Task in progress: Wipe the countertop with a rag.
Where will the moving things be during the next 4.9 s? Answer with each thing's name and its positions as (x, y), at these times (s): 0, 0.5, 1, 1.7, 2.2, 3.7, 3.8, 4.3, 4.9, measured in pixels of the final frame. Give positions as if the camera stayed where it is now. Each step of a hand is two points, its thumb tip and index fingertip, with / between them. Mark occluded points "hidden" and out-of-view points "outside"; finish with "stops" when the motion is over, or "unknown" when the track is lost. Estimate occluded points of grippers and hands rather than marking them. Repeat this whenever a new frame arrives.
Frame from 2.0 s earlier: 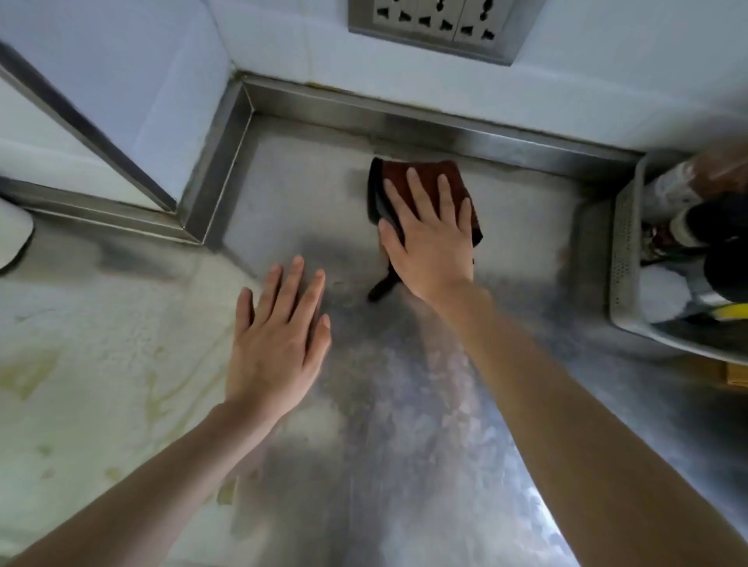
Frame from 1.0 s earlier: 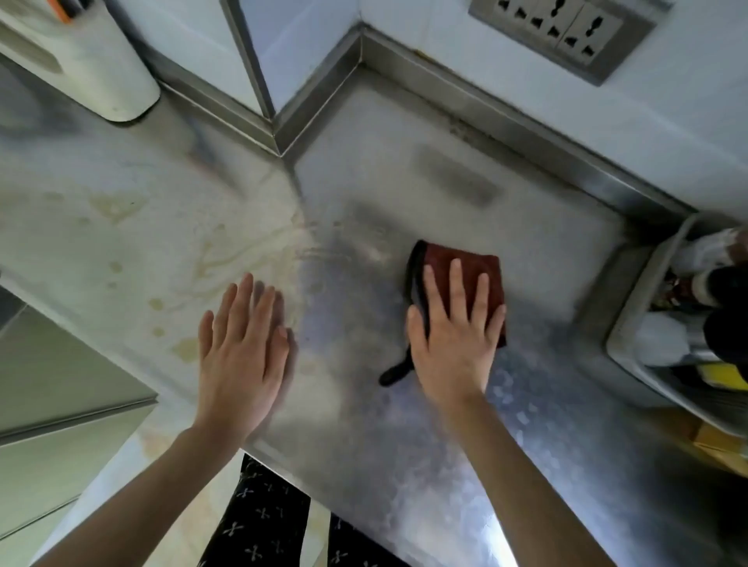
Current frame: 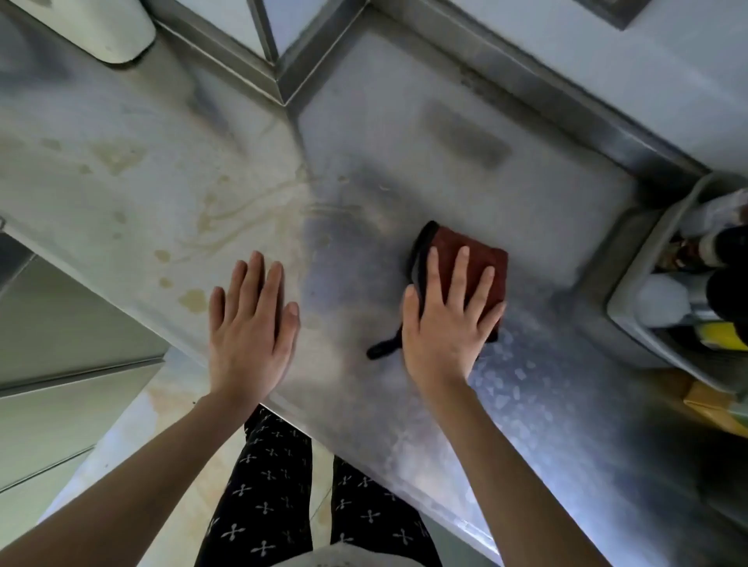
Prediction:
red-brown rag with black trim: (458, 281) (431, 138) (404, 83) (339, 127) (305, 187) (171, 238) (153, 191) (204, 154) (210, 182)
left hand: (289, 304)/(273, 267) (246, 238)/(233, 202) (247, 236)/(237, 202) (246, 233)/(236, 198) (206, 226)/(217, 191) (208, 239)/(217, 199) (192, 187)/(196, 151) (242, 158)/(250, 122) (247, 193)/(258, 154)
right hand: (410, 287)/(431, 253) (400, 150)/(409, 118) (374, 99)/(377, 68) (308, 147)/(307, 114) (267, 199)/(274, 163) (274, 249)/(306, 235) (265, 229)/(299, 213) (291, 216)/(331, 189) (282, 217)/(313, 183)

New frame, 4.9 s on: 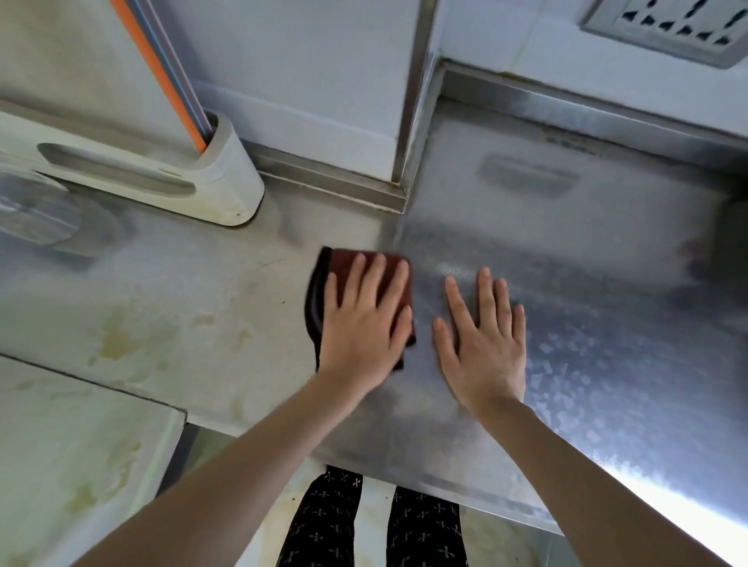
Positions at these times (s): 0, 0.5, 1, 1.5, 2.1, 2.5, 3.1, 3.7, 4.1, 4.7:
red-brown rag with black trim: (359, 306) (302, 324) (252, 303) (315, 247) (352, 279) (418, 313) (455, 318) (553, 402) (412, 410) (218, 378)
left hand: (401, 306)/(395, 265) (345, 322)/(332, 280) (298, 303)/(278, 263) (361, 243)/(343, 206) (399, 281)/(385, 240) (467, 323)/(453, 279) (502, 336)/(489, 293) (494, 408)/(505, 373) (323, 435)/(304, 388) (169, 450)/(52, 419)
right hand: (442, 319)/(455, 277) (440, 319)/(454, 278) (452, 285)/(484, 257) (538, 312)/(577, 288) (539, 310)/(577, 284) (649, 368)/(639, 343) (673, 436)/(668, 409) (583, 391)/(575, 352) (373, 408)/(394, 346) (176, 375)/(234, 314)

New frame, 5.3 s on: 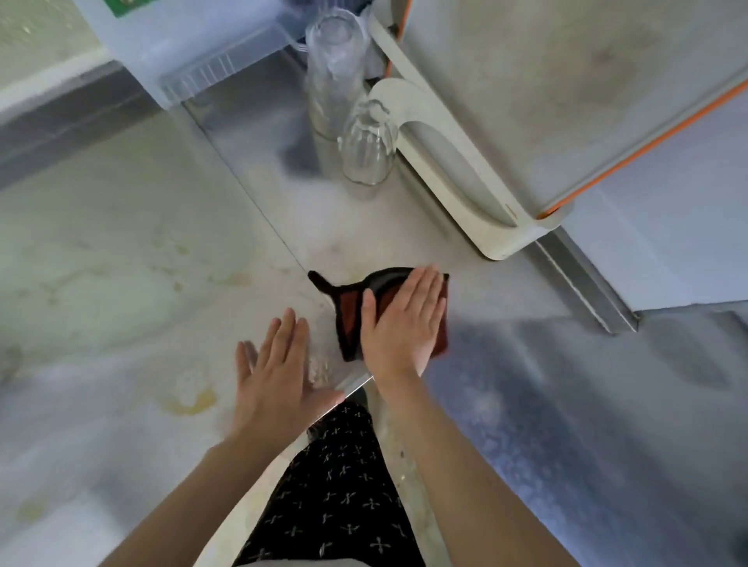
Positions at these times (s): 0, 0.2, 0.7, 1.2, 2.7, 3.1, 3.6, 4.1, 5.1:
red-brown rag with black trim: (393, 313) (378, 311) (378, 255) (354, 292) (204, 418) (241, 346) (252, 253) (184, 182) (132, 210)
left hand: (348, 382)/(297, 308) (335, 372)/(277, 302) (273, 407)/(160, 376) (279, 421)/(171, 381) (165, 492)/(47, 456) (165, 496)/(94, 448) (202, 408)/(127, 386) (200, 385)/(134, 372) (125, 356)/(29, 368)
right hand: (373, 287)/(431, 265) (353, 304)/(374, 257) (322, 270)/(355, 226) (348, 315)/(321, 294) (173, 450)/(178, 395) (200, 362)/(219, 315) (221, 284)/(227, 242) (165, 218)/(151, 176) (132, 249)/(99, 223)

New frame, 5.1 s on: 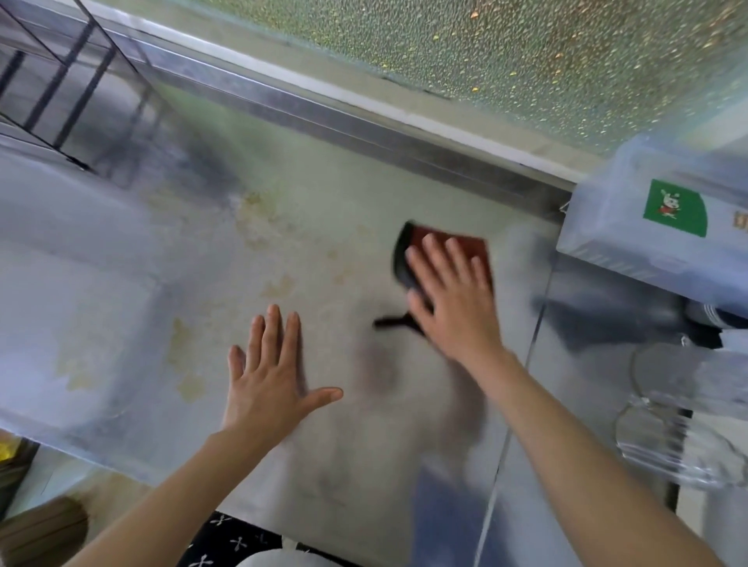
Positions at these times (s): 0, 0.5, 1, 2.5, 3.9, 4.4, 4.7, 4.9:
red-brown rag with black trim: (444, 271) (386, 259) (333, 259) (205, 434) (261, 262) (243, 186) (242, 147) (177, 162)
left hand: (344, 386)/(286, 310) (343, 387)/(288, 308) (325, 388)/(270, 318) (110, 384)/(105, 303) (122, 286)/(102, 233) (126, 284)/(107, 237) (127, 283)/(105, 233) (114, 285)/(88, 231)
right hand: (412, 293)/(414, 253) (358, 283)/(353, 244) (307, 284)/(298, 248) (165, 413)/(217, 388) (230, 282)/(233, 243) (213, 202)/(219, 170) (203, 154)/(218, 121) (152, 189)/(146, 161)

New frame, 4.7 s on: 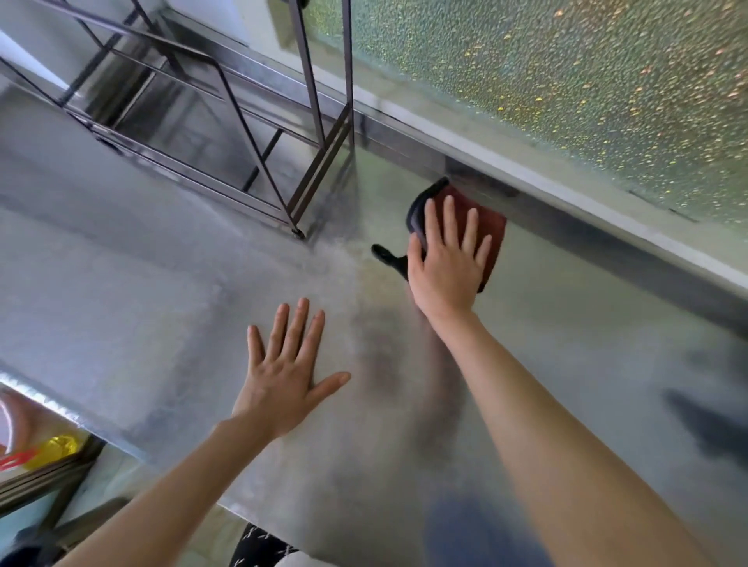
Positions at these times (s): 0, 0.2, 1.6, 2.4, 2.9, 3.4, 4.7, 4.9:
red-brown rag with black trim: (456, 234) (392, 242) (372, 366) (346, 495) (278, 458) (138, 416) (195, 337) (175, 315)
left hand: (347, 369)/(317, 308) (341, 372)/(310, 309) (256, 476)/(230, 376) (226, 491)/(225, 393) (113, 428)/(102, 344) (75, 391)/(90, 343) (230, 354)/(244, 316) (227, 307)/(219, 267)
right hand: (416, 236)/(431, 203) (367, 268)/(355, 234) (331, 368)/(354, 330) (307, 493)/(340, 452) (238, 466)/(268, 424) (96, 418)/(140, 366) (289, 350)/(294, 319) (341, 350)/(353, 318)

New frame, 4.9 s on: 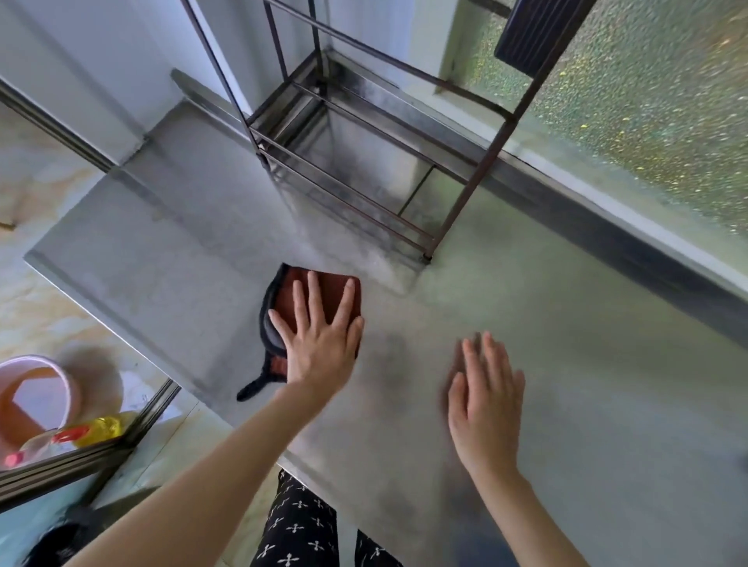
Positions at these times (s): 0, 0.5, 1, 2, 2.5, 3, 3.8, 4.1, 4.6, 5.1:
red-brown rag with black trim: (310, 320) (313, 320) (326, 310) (239, 222) (258, 237) (234, 266) (199, 289) (162, 307) (134, 257) (158, 244)
left hand: (358, 319)/(350, 281) (357, 320)/(346, 279) (353, 321)/(359, 280) (263, 244)/(281, 211) (276, 266)/(299, 241) (244, 292)/(273, 272) (75, 287)/(49, 237) (80, 282)/(55, 236) (26, 305)/(18, 274) (29, 290)/(21, 258)
right hand: (462, 374)/(468, 344) (479, 381)/(496, 351) (477, 379)/(492, 353) (332, 337)/(365, 328) (333, 332)/(365, 324) (335, 339)/(368, 323) (161, 310)/(187, 272) (113, 311)/(159, 286) (80, 261)/(135, 234) (120, 254)/(158, 227)

